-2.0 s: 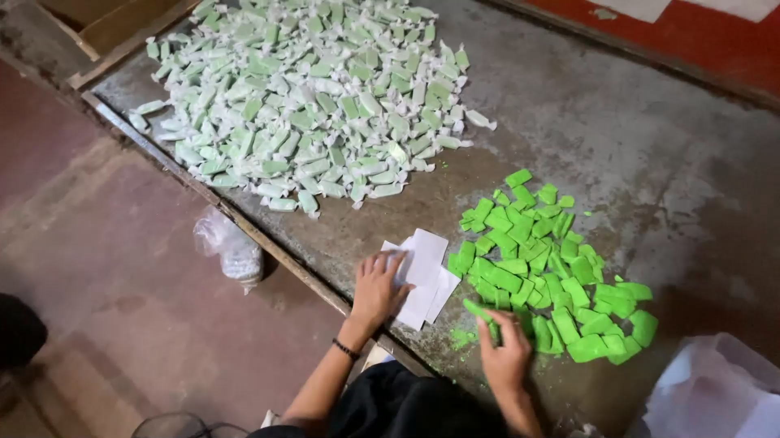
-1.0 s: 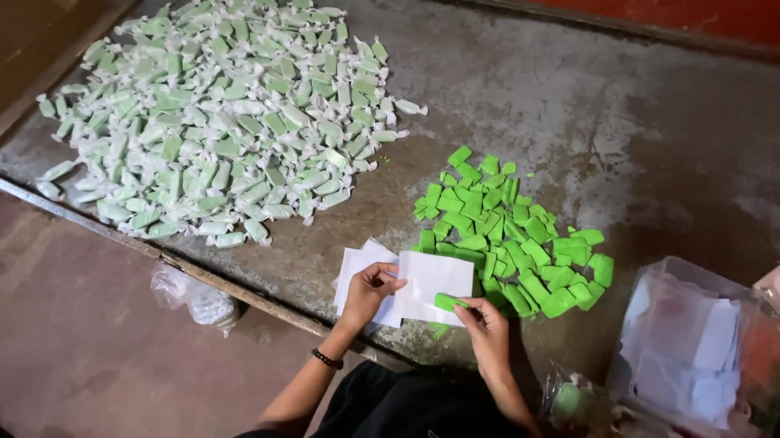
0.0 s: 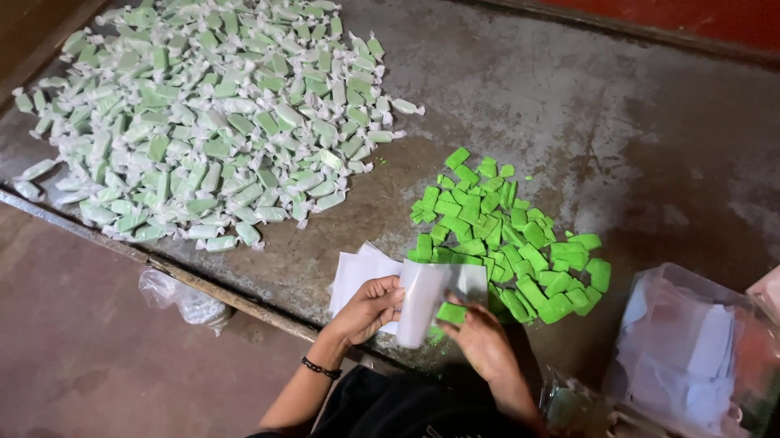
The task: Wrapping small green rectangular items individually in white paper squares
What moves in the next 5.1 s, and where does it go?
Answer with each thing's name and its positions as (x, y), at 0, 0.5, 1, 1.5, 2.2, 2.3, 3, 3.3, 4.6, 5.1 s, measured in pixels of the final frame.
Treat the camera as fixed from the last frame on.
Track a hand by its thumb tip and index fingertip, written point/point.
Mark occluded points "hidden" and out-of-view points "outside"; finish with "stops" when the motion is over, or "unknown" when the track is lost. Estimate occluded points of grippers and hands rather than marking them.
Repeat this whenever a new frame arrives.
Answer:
green rectangular candy: (452, 314) (451, 311) (477, 307) (454, 312) (449, 314) (444, 317) (454, 314) (460, 326) (458, 325) (462, 331)
white paper square: (423, 298) (432, 297) (407, 285) (455, 309) (455, 310) (452, 311) (457, 306) (461, 320) (460, 321) (461, 331)
left hand: (403, 294)/(413, 292) (397, 287)/(395, 291) (390, 287)/(386, 284) (445, 304)/(441, 287) (438, 319)/(440, 307) (437, 322)/(438, 301) (404, 294)/(402, 266) (462, 331)/(460, 327) (458, 325)/(460, 318) (458, 341)/(441, 341)
right hand: (466, 318)/(463, 305) (460, 317)/(461, 312) (481, 318)/(492, 314) (467, 318)/(490, 288) (461, 322)/(458, 304) (459, 321)/(457, 304) (470, 317)/(467, 302) (464, 329)/(460, 317) (474, 323)/(476, 327) (478, 324)/(490, 322)

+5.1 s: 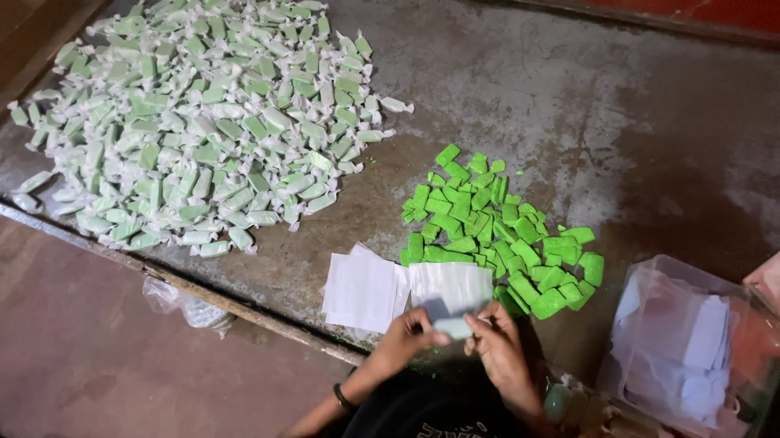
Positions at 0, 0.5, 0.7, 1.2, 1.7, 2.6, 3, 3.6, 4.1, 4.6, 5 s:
white paper square: (452, 287) (448, 293) (443, 296) (466, 323) (436, 309) (440, 314) (454, 317) (463, 317) (470, 319) (455, 312) (465, 316)
green rectangular candy: hidden hidden hidden hidden (506, 294) (454, 316) (461, 318) (465, 314) (465, 319) (460, 316) (456, 326)
left hand: (447, 339)/(430, 339) (358, 283)/(343, 255) (420, 303)/(388, 262) (444, 314)/(451, 291) (429, 314)/(430, 300) (451, 309)/(454, 303) (454, 328)/(458, 309) (455, 318)/(457, 303) (458, 317)/(452, 314) (455, 307)/(426, 256) (460, 317)/(459, 313)
right hand: (469, 321)/(481, 318) (471, 299)/(488, 286) (469, 302)/(467, 306) (486, 316)/(478, 305) (507, 307)/(517, 294) (459, 331)/(451, 320) (465, 328)/(470, 303) (475, 325)/(476, 310) (473, 326)/(466, 310) (448, 341)/(491, 297) (469, 325)/(494, 287)

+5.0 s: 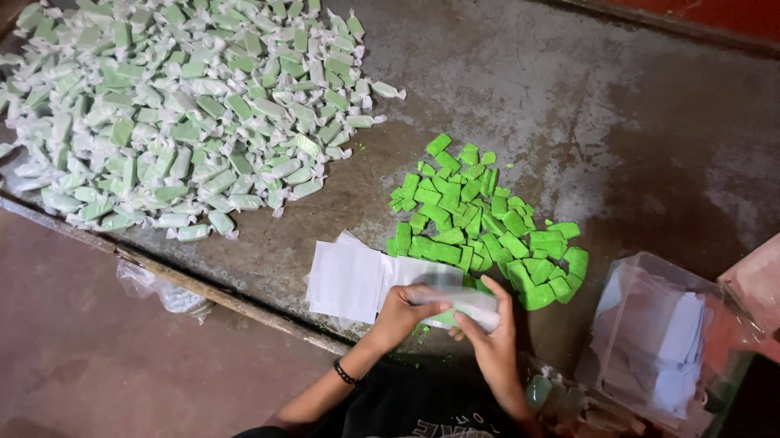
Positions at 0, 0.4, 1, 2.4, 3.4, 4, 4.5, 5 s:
white paper square: hidden (426, 275) (426, 275) (431, 289) (430, 290) (451, 300) (453, 316) (453, 307)
green rectangular candy: hidden hidden hidden hidden (515, 302) (449, 308) stops
left hand: (449, 308)/(448, 304) (450, 320)/(449, 315) (441, 319)/(446, 300) (419, 290)/(403, 260) (396, 277)/(402, 255) (443, 300)/(444, 286) (445, 310)/(435, 300) (446, 305)/(441, 295)
right hand: (458, 316)/(483, 279) (457, 325)/(467, 321) (472, 311)/(474, 304) (452, 309)/(459, 312) (502, 292)/(506, 288) (457, 307)/(478, 287) (457, 320)/(460, 304) (455, 323)/(460, 301)

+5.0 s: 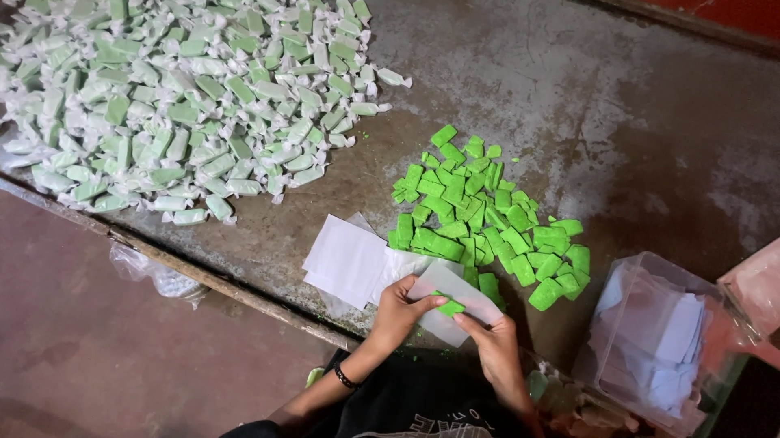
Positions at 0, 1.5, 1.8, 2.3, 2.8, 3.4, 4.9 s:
white paper square: (453, 303) (454, 307) (448, 301) (445, 319) (435, 325) (445, 313) (456, 318)
green rectangular candy: (448, 305) (445, 318) (444, 311) (441, 324) (436, 327) (443, 318) (456, 319)
left hand: (446, 301)/(441, 290) (443, 311)/(429, 311) (413, 312)/(408, 293) (436, 317)/(440, 313) (438, 327)/(436, 322) (442, 329)/(442, 283) (446, 318)/(455, 312)
right hand: (454, 318)/(459, 296) (456, 315)/(485, 271) (457, 314)/(490, 263) (456, 323)/(454, 318) (450, 321)/(455, 317) (447, 321)/(455, 300) (457, 333)/(463, 318)

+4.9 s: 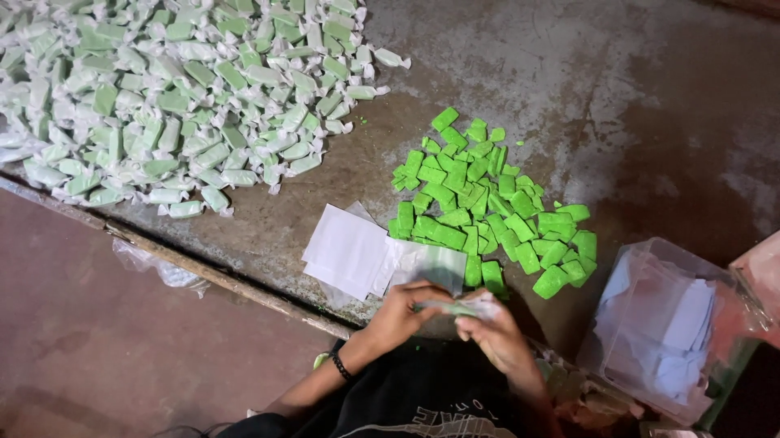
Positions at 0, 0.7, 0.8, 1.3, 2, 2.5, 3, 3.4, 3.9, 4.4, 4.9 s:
white paper square: (457, 308) (464, 299) (460, 305) (349, 156) hidden hidden hidden hidden hidden hidden hidden
green rectangular candy: (457, 309) (464, 299) (460, 305) (349, 156) hidden hidden hidden hidden hidden hidden hidden
white paper square: (427, 265) (427, 265) (427, 265) (427, 265) (444, 297) (451, 299) (448, 296) (445, 295) (451, 297) (450, 296) (464, 298)
green rectangular candy: hidden hidden hidden hidden (449, 292) (460, 303) (462, 313) (447, 299) (453, 296) (451, 295) (463, 298)
left hand: (447, 309)/(456, 302) (447, 303)/(451, 305) (442, 301)/(443, 310) (387, 263)/(363, 224) (445, 292)/(438, 262) (453, 306)/(442, 253) (456, 318)/(456, 267) (438, 297)/(428, 254) (440, 299)/(440, 275) (441, 293)/(441, 270) (399, 279)/(406, 240)
right hand: (459, 323)/(465, 307) (486, 298)/(493, 298) (484, 309)/(492, 303) (486, 295)/(485, 290) (458, 302)/(465, 285) (472, 301)/(475, 295) (467, 300)/(462, 293) (487, 306)/(494, 282) (460, 307)/(462, 292) (459, 307)/(462, 289) (477, 306)/(478, 287)

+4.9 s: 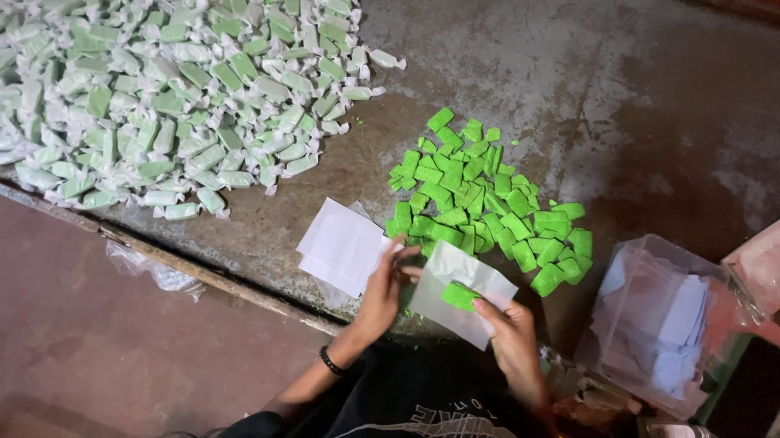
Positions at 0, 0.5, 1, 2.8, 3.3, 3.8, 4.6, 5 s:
white paper square: (462, 294) (453, 287) (455, 313) hidden hidden hidden hidden hidden
green rectangular candy: (461, 296) (450, 294) (451, 317) hidden hidden hidden hidden hidden
green rectangular candy: hidden hidden hidden hidden hidden hidden (461, 243) (457, 270)
left hand: (396, 277)/(403, 239) (438, 291)/(433, 291) (447, 315)/(449, 310) (692, 340)/(712, 303) unknown
right hand: (474, 304)/(475, 285) (493, 305)/(490, 298) (461, 319)/(462, 315) unknown

